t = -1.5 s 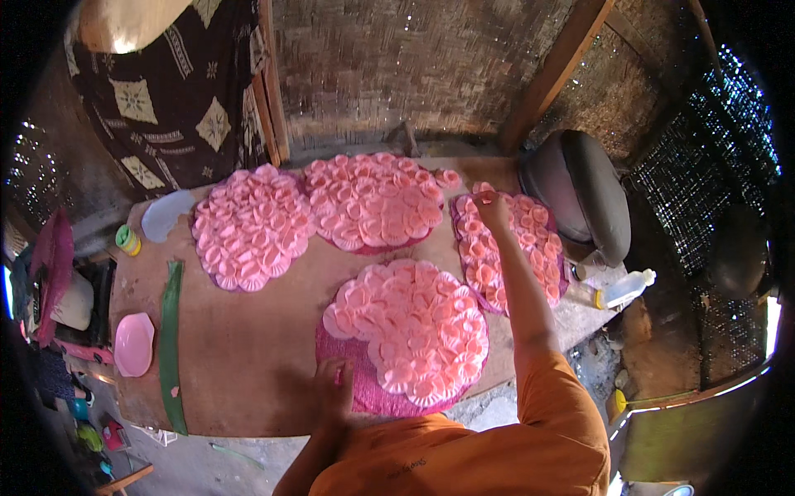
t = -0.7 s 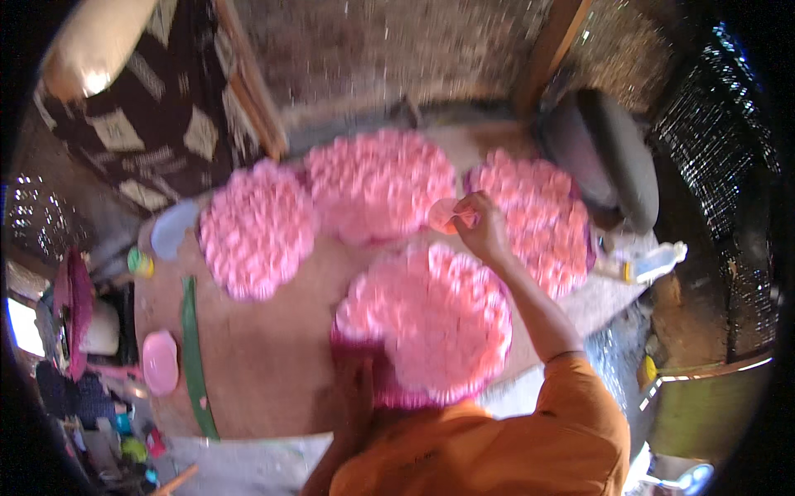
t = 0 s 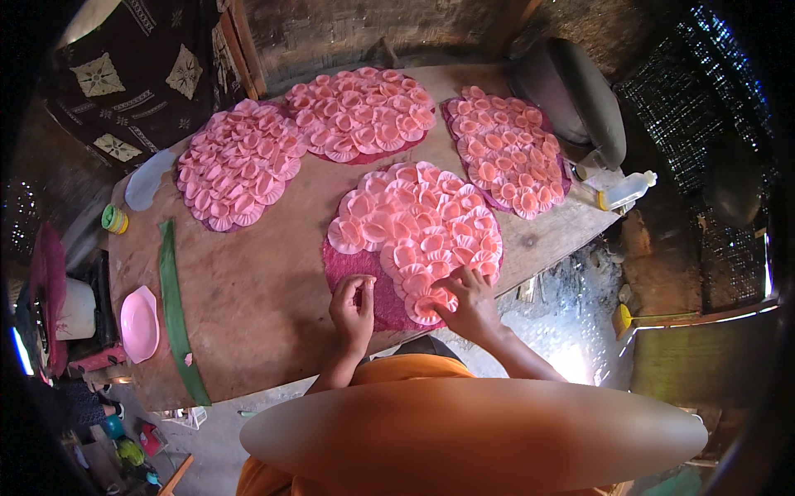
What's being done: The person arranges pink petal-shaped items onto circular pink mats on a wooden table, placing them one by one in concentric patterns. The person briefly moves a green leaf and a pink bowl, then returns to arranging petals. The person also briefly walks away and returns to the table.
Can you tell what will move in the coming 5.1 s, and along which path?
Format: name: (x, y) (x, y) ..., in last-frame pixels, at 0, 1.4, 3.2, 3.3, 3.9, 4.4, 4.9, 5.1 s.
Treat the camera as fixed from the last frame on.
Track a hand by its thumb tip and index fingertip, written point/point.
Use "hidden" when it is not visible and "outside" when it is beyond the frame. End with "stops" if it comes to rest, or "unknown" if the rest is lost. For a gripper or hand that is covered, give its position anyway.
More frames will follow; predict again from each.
round purple-pink mat covered with petals: (507, 153) (507, 153) (507, 153) (507, 153) (507, 153) (507, 153) (498, 161) (493, 162)
left hand: (368, 282)/(369, 281) (339, 303)/(328, 299) (329, 285)/(316, 271) (328, 282)/(317, 271) (306, 262)/(301, 256) (429, 114)/(425, 107) stops
right hand: (437, 303)/(439, 288) (478, 95)/(483, 94) (493, 219)/(495, 222) (492, 219)/(493, 222) (539, 187)/(539, 185) (557, 156)/(555, 156) (562, 195)/(567, 195) (552, 198)/(556, 201)

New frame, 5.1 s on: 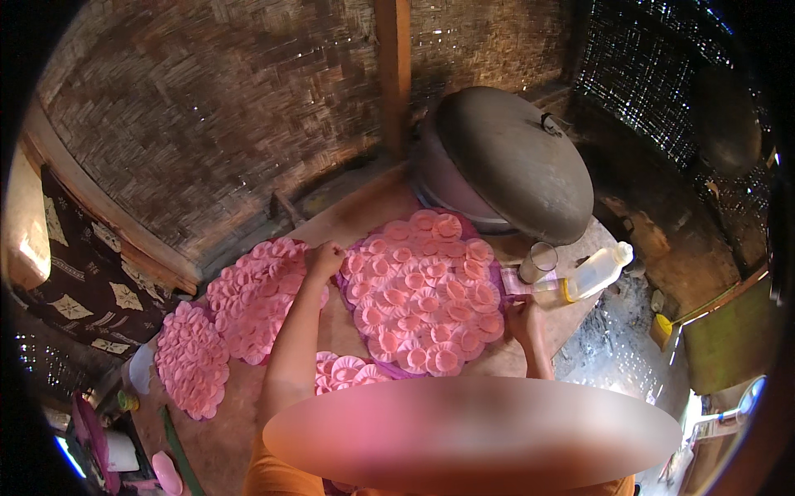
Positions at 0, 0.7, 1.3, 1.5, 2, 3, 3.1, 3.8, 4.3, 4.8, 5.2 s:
pink petal-shaped cracker: hidden hidden hidden hidden hidden hidden hidden hidden (410, 281) (447, 220) (443, 222)
round purple-pink mat covered with petals: (422, 294) (387, 266) (374, 247) stops
round pink mat partly covered with petals: (348, 374) (348, 374) (348, 374) (348, 374) (348, 374) (361, 404) (375, 400) (440, 369) (435, 376) stops
left hand: (344, 251)/(339, 252) (307, 221)/(306, 223) (276, 244)/(276, 236) (231, 350)/(230, 338) (282, 451)/(275, 437) (304, 445)/(295, 445) (327, 451)/(316, 450) (413, 444)/(406, 435) (373, 437)/(369, 433) stops
right hand: (508, 304)/(517, 302) (464, 253)/(471, 252) (473, 279)/(475, 268) (441, 359)/(443, 354) (416, 360)/(421, 357) (423, 340)/(422, 337) (428, 327)/(427, 324) (460, 257)/(463, 252) (407, 283)/(411, 274) (454, 208)/(461, 199) (455, 216)/(457, 203)

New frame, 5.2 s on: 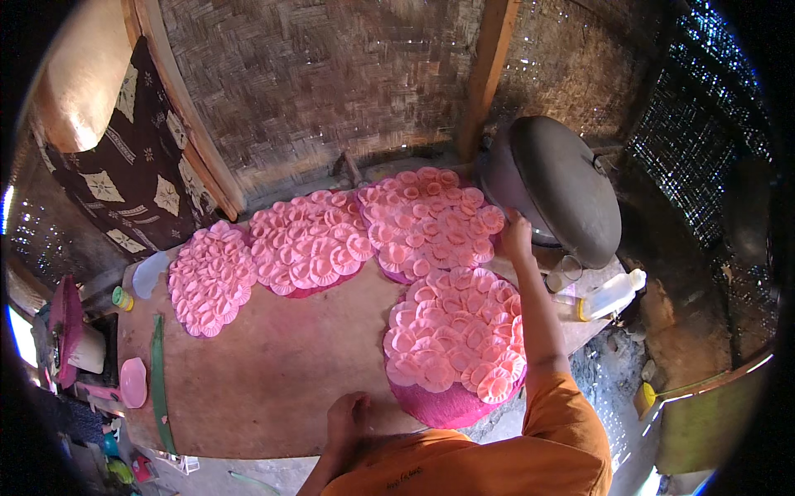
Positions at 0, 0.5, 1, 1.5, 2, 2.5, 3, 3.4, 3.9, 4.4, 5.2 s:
long green leaf strip: (159, 383) (159, 383) (159, 383) (159, 383) (159, 383) (159, 383) (167, 384) (176, 384) (171, 386) (182, 380) (256, 382)
pink plastic bowl: (134, 382) (134, 382) (134, 382) (134, 382) (134, 382) (134, 382) (134, 382) (134, 382) (146, 382) stops
clear plastic sheet: hidden hidden hidden hidden hidden (152, 385) (152, 385) (152, 385) (152, 385) (152, 385) (173, 376)
left hand: (366, 402)/(364, 396) (365, 402)/(365, 397) (367, 403)/(365, 399) (366, 398)/(366, 395) (337, 417)/(337, 409) (204, 458)/(188, 445) (213, 449)/(193, 429) (152, 400)/(135, 383) (140, 382)/(135, 369) (144, 370)/(144, 360) (146, 382)/(150, 382)
right hand: (501, 220)/(505, 211) (494, 212)/(500, 211) (491, 212)/(497, 209) (460, 299)/(458, 292) (323, 404)/(325, 400) (183, 427)/(180, 421) (193, 378)/(193, 375) (194, 397)/(189, 389) (201, 434)/(208, 420) (201, 406)/(213, 409) (199, 370)/(211, 367)

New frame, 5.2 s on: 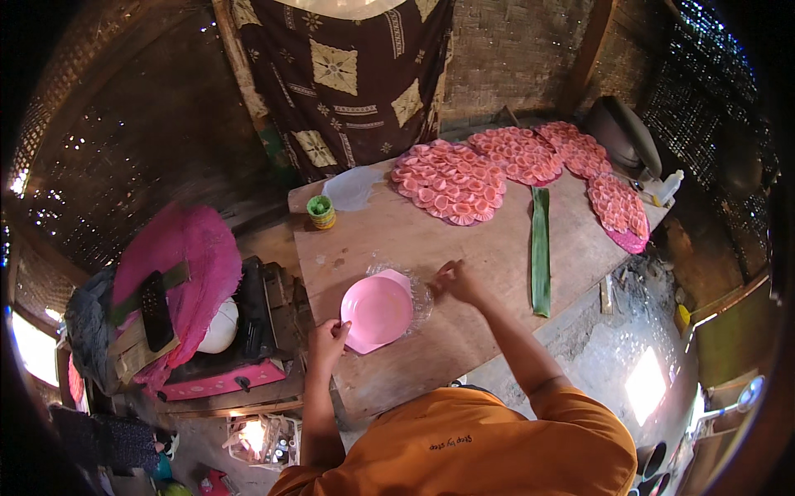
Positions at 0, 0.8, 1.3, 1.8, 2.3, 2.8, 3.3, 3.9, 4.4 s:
pink plastic bowl: (376, 311) (405, 266) stops
clear plastic sheet: (407, 295) (499, 262) stops
left hand: (348, 324)/(344, 327) (382, 278)/(369, 275) (351, 330)/(341, 318) (191, 316)/(155, 308) (159, 290)/(136, 285) (213, 259)/(195, 251) (502, 347)/(513, 336) (528, 328)/(530, 315) (527, 327)/(530, 314)
right hand: (438, 279)/(448, 274) (531, 257)/(538, 245) (469, 256)/(472, 253) (490, 260)/(490, 247) (520, 306)/(521, 298) (524, 357)/(523, 350) (546, 362)/(544, 363) (598, 321)/(599, 329) (600, 318)/(597, 320)

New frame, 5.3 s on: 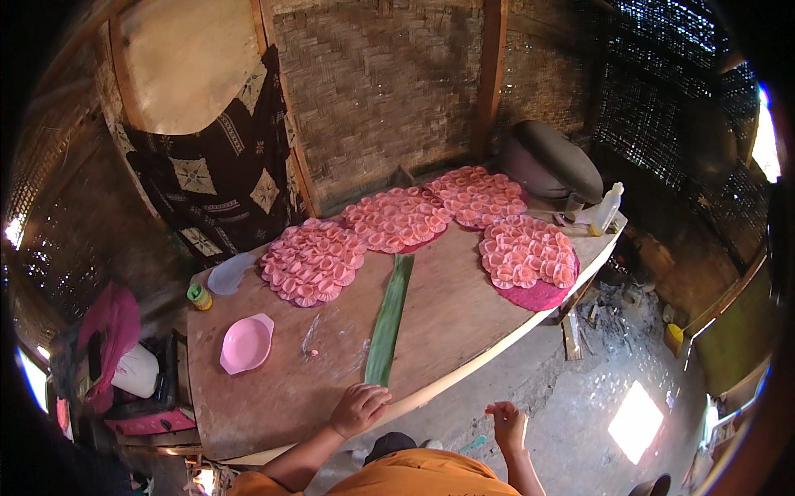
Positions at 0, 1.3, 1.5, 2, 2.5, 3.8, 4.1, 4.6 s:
left hand: (387, 408)/(389, 397) (411, 390)/(412, 372) (411, 378)/(428, 375) (413, 390)/(428, 403) (415, 393)/(433, 410) (381, 384)/(409, 388) (462, 431)/(472, 431) (478, 436)/(475, 429)
right hand: (492, 408)/(493, 408) (480, 379)/(442, 364) (485, 395)/(445, 361) (359, 433)/(385, 394) (393, 427)/(421, 397) outside (469, 489)/(471, 489) outside

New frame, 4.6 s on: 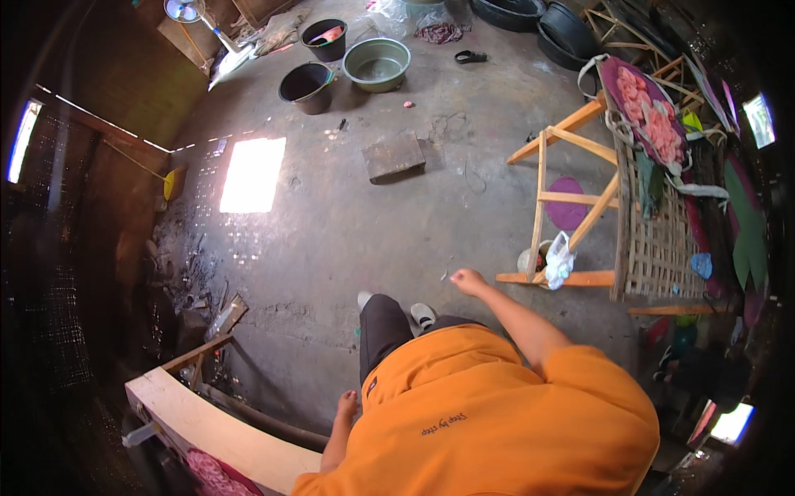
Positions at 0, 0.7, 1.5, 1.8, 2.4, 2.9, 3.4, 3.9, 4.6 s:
small pink dough lump: (407, 104) (407, 104) (407, 104) (407, 104) (418, 112) (445, 112) (450, 186) (450, 281) hidden
left hand: (356, 386)/(354, 387) (350, 160)/(349, 165) (479, 97)/(464, 106) (481, 88)/(473, 98) (479, 90)/(478, 100) (465, 112)/(465, 118) (447, 193)/(444, 197) (461, 305)/(441, 292) (472, 463)/(438, 454)
right hand: (447, 280)/(453, 280) (508, 205)/(509, 210) (433, 72)/(434, 71) (422, 105)/(420, 100) (422, 114)/(418, 115) (436, 128)/(447, 119) (380, 192)/(402, 173) (442, 313)/(447, 304) (456, 450)/(455, 465)

